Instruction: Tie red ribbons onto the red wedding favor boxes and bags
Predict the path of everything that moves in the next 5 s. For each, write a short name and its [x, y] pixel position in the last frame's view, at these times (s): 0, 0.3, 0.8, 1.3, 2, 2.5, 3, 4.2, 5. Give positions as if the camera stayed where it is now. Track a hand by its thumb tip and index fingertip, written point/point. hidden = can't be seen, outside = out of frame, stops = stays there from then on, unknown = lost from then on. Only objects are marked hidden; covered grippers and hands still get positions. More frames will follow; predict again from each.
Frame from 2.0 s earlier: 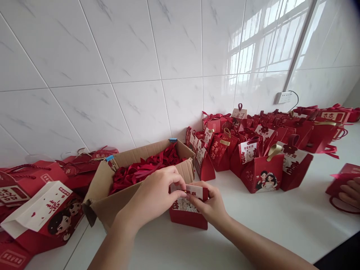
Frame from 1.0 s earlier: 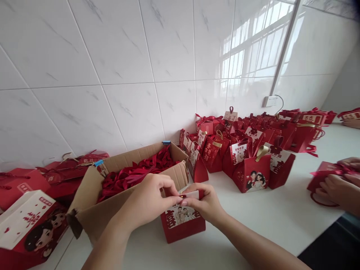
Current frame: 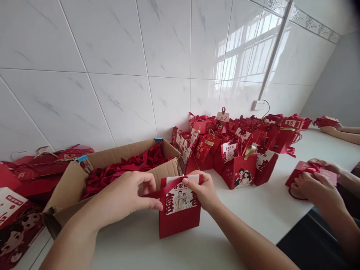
red favor box with white illustrated flap: [180, 206] [179, 206] [174, 223] [178, 224] [177, 216] [176, 210] [176, 212] [178, 207] [180, 210]
dark red ribbon strap: [155, 195] [161, 186] [158, 181] [170, 184] [162, 191] [164, 189] [166, 190] [167, 199] [169, 195]
left hand: [161, 202]/[152, 198] [151, 189]/[140, 196] [150, 166]/[146, 155] [170, 180]/[172, 170] unknown
right hand: [182, 181]/[187, 184] [183, 181]/[186, 185] [173, 201]/[177, 200] [175, 199]/[179, 197] [173, 202]/[175, 196] [174, 202]/[177, 199] [176, 197]/[182, 196] [177, 195]/[177, 191] [177, 196]/[174, 189]

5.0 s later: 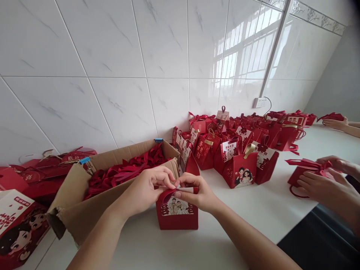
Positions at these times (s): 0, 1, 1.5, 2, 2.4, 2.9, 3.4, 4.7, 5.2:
red favor box with white illustrated flap: [178, 209] [179, 191] [162, 176] [163, 187] [160, 178] [160, 181] [164, 201] [217, 171] [217, 171]
dark red ribbon strap: [167, 195] [157, 204] [95, 237] [98, 264] [92, 260] [97, 223] [134, 173] hidden hidden
red and cream favor box with cartoon couple: [18, 227] [18, 227] [18, 227] [18, 227] [18, 227] [18, 227] [18, 227] [18, 227] outside
left hand: [176, 188]/[172, 196] [164, 199]/[169, 197] [118, 202]/[114, 211] [107, 232]/[105, 254] [114, 219]/[109, 234] [117, 197]/[122, 196] [147, 179]/[147, 164] [117, 193]/[114, 182] outside
right hand: [175, 195]/[173, 189] [173, 203]/[173, 203] [132, 199]/[121, 202] [130, 225]/[115, 233] [127, 214]/[113, 214] [124, 196]/[127, 190] [145, 183]/[157, 176] unknown

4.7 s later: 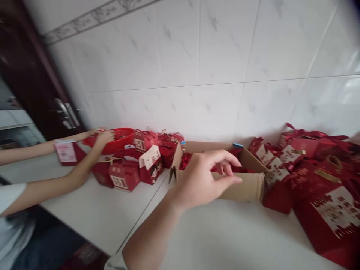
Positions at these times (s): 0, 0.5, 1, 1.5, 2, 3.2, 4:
red and cream favor box with cartoon couple: [151, 165] [152, 163] [180, 172] [232, 190] [234, 190] [258, 250] [263, 263]
left hand: [240, 176]/[237, 167] [155, 158]/[147, 152] unknown

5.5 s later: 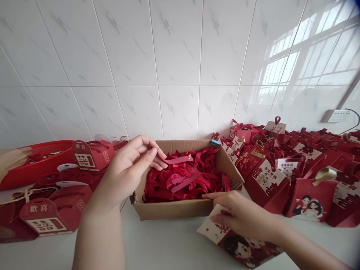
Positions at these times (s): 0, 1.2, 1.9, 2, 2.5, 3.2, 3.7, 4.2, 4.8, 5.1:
red and cream favor box with cartoon couple: [236, 240] [210, 206] [220, 194] [223, 196] [227, 196] [234, 196] [238, 197] [237, 200] [237, 204] [236, 205]
crimson ribbon strap with punched ends: [177, 160] [196, 177] [182, 166] [182, 167] [190, 183] [196, 187] [197, 195] [190, 194] [194, 196] [197, 196]
cardboard box of red ribbons: [186, 180] [189, 166] stops
small gold fastener pin: hidden [210, 170] [204, 163] [205, 163] [214, 181] [219, 187] [221, 193] [225, 193] hidden hidden
left hand: [159, 147]/[159, 153] [205, 180]/[210, 174] [201, 166]/[203, 166] [201, 167]/[205, 166] [208, 183]/[217, 182] [214, 187]/[223, 190] [215, 196]/[221, 200] [215, 192]/[227, 196] [218, 195]/[227, 201] [220, 196]/[231, 205]
right hand: [216, 216]/[219, 225] [203, 174]/[197, 176] [214, 163]/[211, 171] [215, 166]/[209, 170] [226, 176]/[216, 173] [228, 179]/[223, 180] [227, 179]/[220, 179] [232, 182]/[224, 181] [230, 187]/[222, 186] [228, 185]/[220, 185]

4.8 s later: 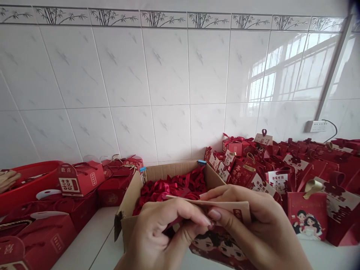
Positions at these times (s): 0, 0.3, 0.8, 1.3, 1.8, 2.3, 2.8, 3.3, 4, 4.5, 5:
red and cream favor box with cartoon couple: [217, 232] [216, 233] [215, 224] [213, 224] [201, 228] [204, 218] [194, 224] [211, 223] [214, 219] [214, 220] [210, 220]
crimson ribbon strap with punched ends: [175, 225] [177, 225] [166, 217] [157, 210] [153, 225] [152, 232] [164, 220] [185, 237] [187, 246] [186, 224] [184, 227]
small gold fastener pin: hidden hidden hidden [197, 202] [206, 238] [210, 217] [196, 231] hidden hidden hidden hidden
left hand: [201, 222]/[207, 230] [203, 223]/[210, 234] [198, 211]/[212, 219] [188, 203]/[178, 205] outside/[175, 206] [154, 241]/[153, 205] [163, 200]/[168, 197] [189, 227]/[207, 218] [198, 241]/[211, 233] [193, 220]/[204, 224] [196, 220]/[207, 223]
right hand: [211, 213]/[203, 212] [209, 210]/[201, 211] [211, 204]/[203, 208] [204, 209]/[199, 210] [209, 261]/[211, 249] [210, 236]/[217, 228] [201, 242]/[204, 245] [207, 238]/[203, 240] [209, 237]/[207, 235] [209, 222]/[213, 224] [212, 214]/[213, 224]

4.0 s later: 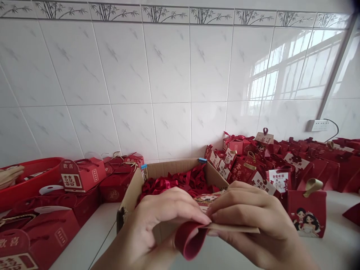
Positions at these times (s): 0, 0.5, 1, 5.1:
crimson ribbon strap with punched ends: [190, 239] [188, 218] [187, 221] hidden
red gable-top favor box: [82, 175] [82, 175] [82, 175] [215, 263]
left hand: [201, 234]/[213, 227] [195, 215]/[207, 219] [199, 215]/[210, 217] outside/[188, 214]
right hand: [211, 231]/[209, 229] [211, 217]/[215, 219] [214, 210]/[215, 219] [207, 244]/[209, 258]

